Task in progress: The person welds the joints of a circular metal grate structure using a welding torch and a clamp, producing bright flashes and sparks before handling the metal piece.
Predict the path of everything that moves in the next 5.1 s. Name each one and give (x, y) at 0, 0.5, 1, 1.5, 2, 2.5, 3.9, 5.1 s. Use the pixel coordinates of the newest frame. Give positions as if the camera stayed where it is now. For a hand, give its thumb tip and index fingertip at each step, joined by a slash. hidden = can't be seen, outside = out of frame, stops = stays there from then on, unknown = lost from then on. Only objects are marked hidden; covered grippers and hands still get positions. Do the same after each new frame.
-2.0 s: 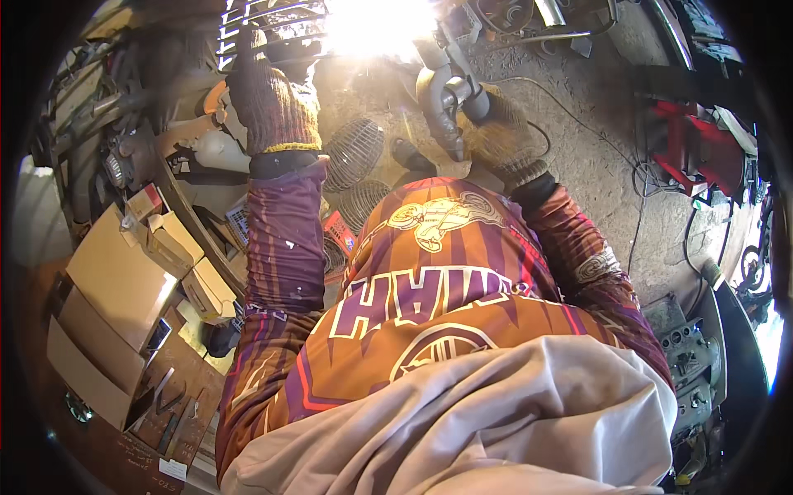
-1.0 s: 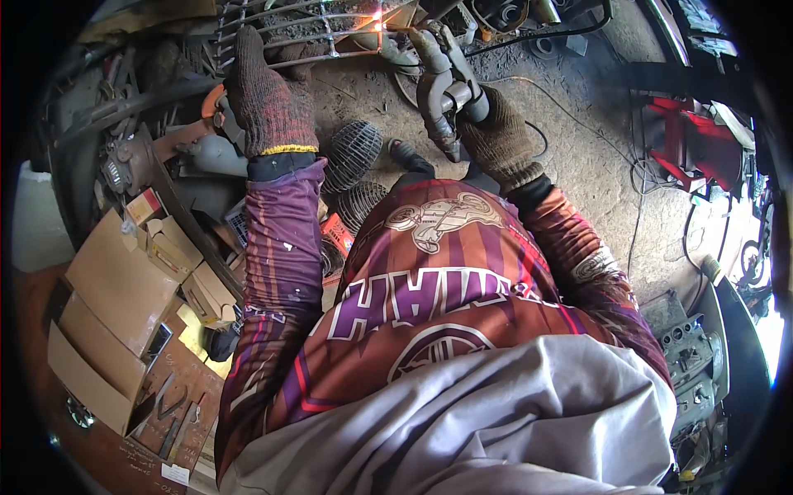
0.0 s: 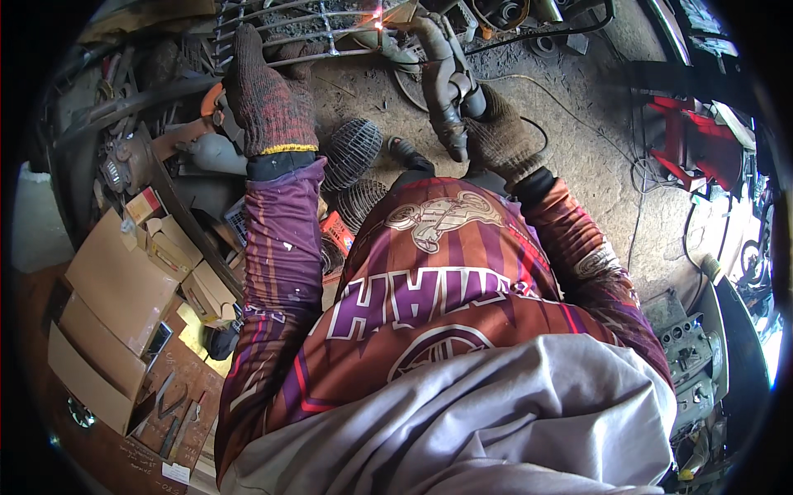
welding electrode holder with cable: (450, 84) (492, 75) (462, 80) (458, 83) (451, 82) (453, 82) (461, 83) hidden
left hand: (245, 41)/(252, 37) (268, 25)/(273, 22) (257, 32)/(261, 30) (260, 26)/(265, 25) (257, 28)/(265, 27) (260, 24)/(269, 24) (256, 32)/(267, 30) (251, 30)/(261, 27)
right hand: (452, 117)/(461, 90) (484, 109)/(490, 85) (467, 109)/(480, 84) (465, 112)/(475, 85) (465, 110)/(474, 81) (466, 110)/(472, 83) (466, 113)/(476, 89) (472, 113)/(468, 89)

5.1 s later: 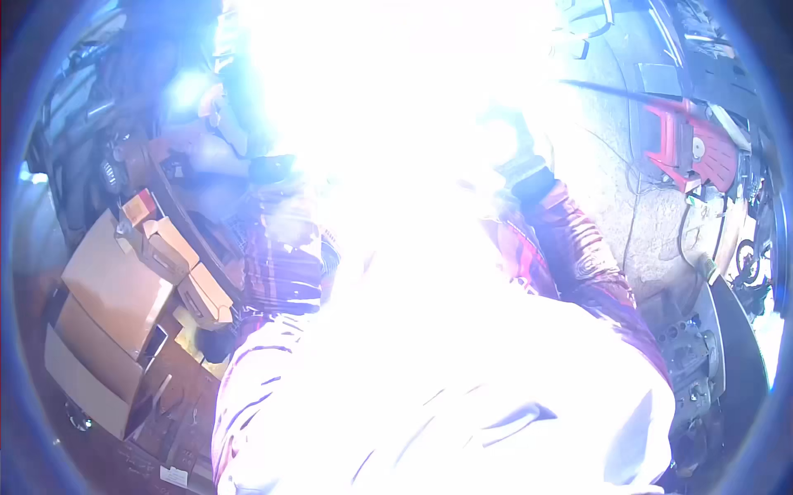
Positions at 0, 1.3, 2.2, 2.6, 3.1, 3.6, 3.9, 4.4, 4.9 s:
left hand: (250, 33)/(260, 30) (252, 35)/(269, 31) (261, 30)/(265, 23) (255, 34)/(264, 32) (256, 38)/(265, 35) (259, 39)/(264, 36) stops

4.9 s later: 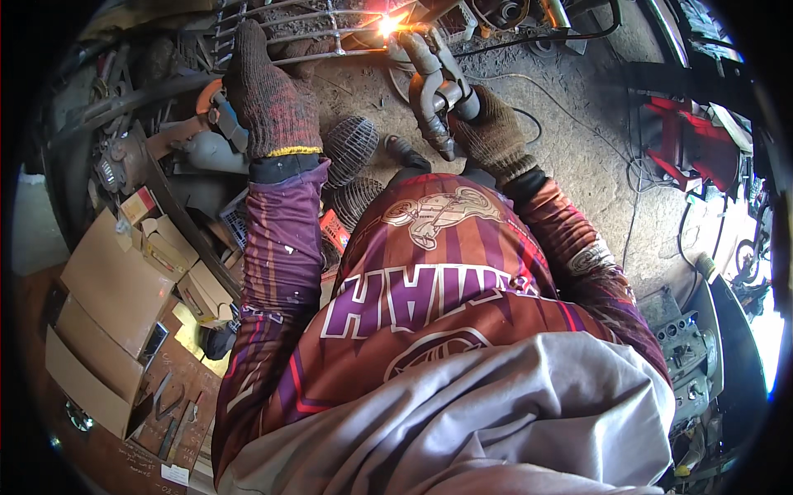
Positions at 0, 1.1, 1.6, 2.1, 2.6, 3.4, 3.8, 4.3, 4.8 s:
dome-shaped metal wire grate: (302, 26) (295, 26) (301, 14) (233, 32) (222, 33) (213, 52) (207, 46) (219, 34) (220, 14)
welding electrode holder with cable: (440, 90) (466, 77) (496, 102) (522, 110) (620, 87) hidden hidden hidden hidden
left hand: (254, 36)/(253, 31) (242, 40)/(259, 26) (243, 26)/(262, 21) (163, 73)/(180, 61) (149, 91)/(168, 82) (158, 113)/(171, 100) (159, 131)/(176, 117) (138, 134)/(157, 94) (134, 99)/(152, 70)
right hand: (447, 116)/(456, 97) (465, 105)/(473, 84) (495, 131)/(503, 109) (519, 133)/(527, 110) (582, 99)/(594, 84) unknown

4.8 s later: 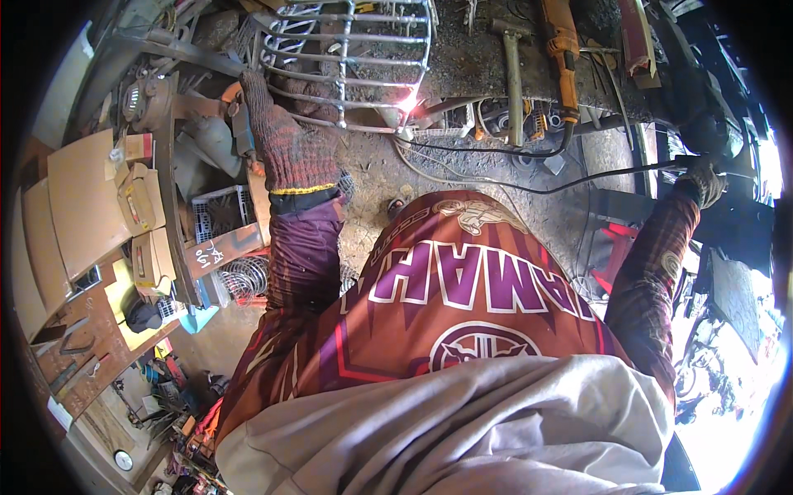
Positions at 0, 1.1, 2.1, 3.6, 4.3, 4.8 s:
dome-shaped metal wire grate: (347, 58) (346, 61) (323, 71) (325, 73) (320, 87) (326, 121)
left hand: (250, 69)/(277, 58) (247, 75)/(271, 72) (262, 79)/(261, 69) (265, 97)/(266, 67) (257, 117)/(260, 102) (281, 136)/(287, 130)
right hand: (713, 142)/(714, 171) (573, 221)/(579, 228) (526, 224)/(530, 222) (509, 214)/(517, 212) (552, 197)/(562, 195) (621, 111)/(634, 115)

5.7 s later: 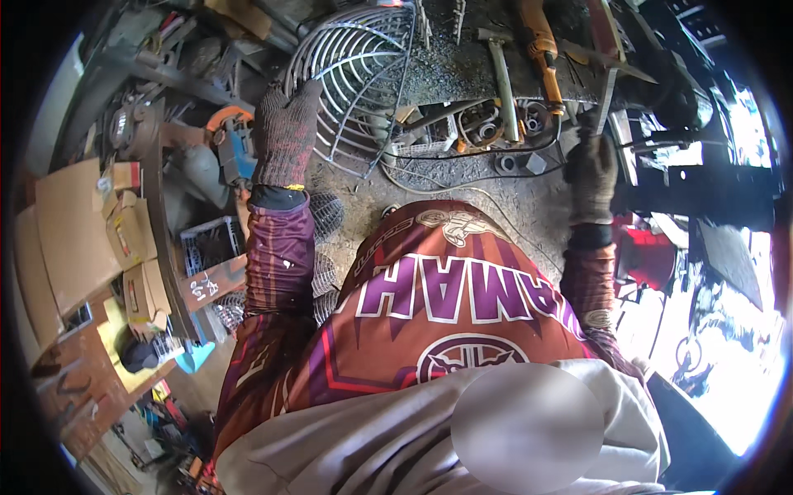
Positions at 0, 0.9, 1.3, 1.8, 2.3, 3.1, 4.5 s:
dome-shaped metal wire grate: (351, 80) (375, 76) (387, 82) (390, 84) (388, 88) (388, 96) (394, 72)
metal chipping hammer: (610, 87) (440, 111) (439, 102) (439, 91) (423, 104) (452, 103) (455, 99)
left hand: (315, 82)/(304, 79) (349, 88)/(365, 71) (349, 85)/(368, 63) (350, 88)/(376, 67) (359, 91)/(380, 70) (355, 101)/(384, 77) (368, 69)/(358, 29)
right hand: (586, 132)/(580, 135) (449, 168)/(458, 149) (451, 152)/(456, 131) (452, 144)/(453, 127) (443, 150)/(449, 129) (455, 161)/(460, 128) (467, 155)/(468, 143)

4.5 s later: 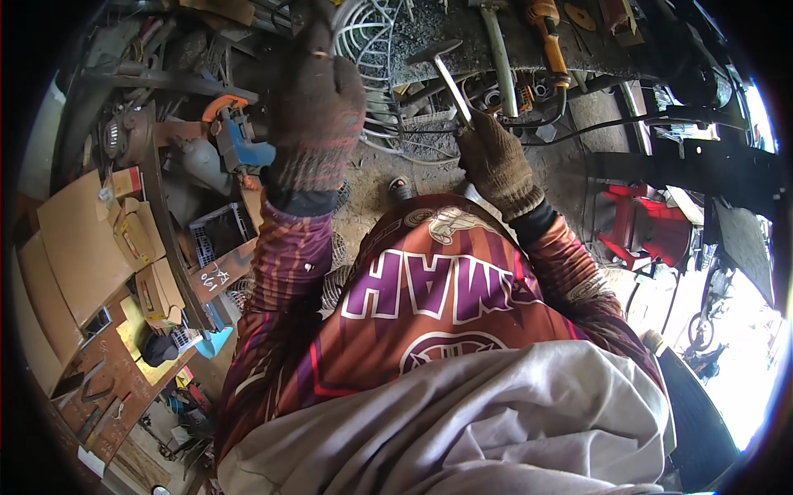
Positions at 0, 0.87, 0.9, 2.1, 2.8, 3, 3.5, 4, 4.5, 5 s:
dome-shaped metal wire grate: (369, 56) (370, 57) (371, 58) (368, 62) (366, 68) (367, 64) (363, 66) (375, 65) (375, 65) (387, 61)
metal chipping hammer: (446, 75) (436, 62) (440, 59) (426, 86) (435, 68) (424, 89) (440, 74) (448, 70) (455, 66) (432, 87)
left hand: (340, 56)/(322, 15) (350, 76)/(332, 49) (350, 76)/(333, 49) (353, 79)/(328, 52) (356, 81)/(331, 44) (358, 79)/(335, 43) (344, 81)/(325, 40) (357, 72)/(340, 28) (364, 75)/(341, 36) (368, 70)/(356, 28)
right hand: (463, 137)/(464, 122) (445, 128)/(450, 96) (445, 128)/(452, 94) (437, 131)/(440, 99) (446, 133)/(445, 107) (436, 146)/(437, 117) (446, 133)/(447, 122) (462, 136)/(462, 109) (456, 135)/(461, 103) (444, 141)/(451, 109)

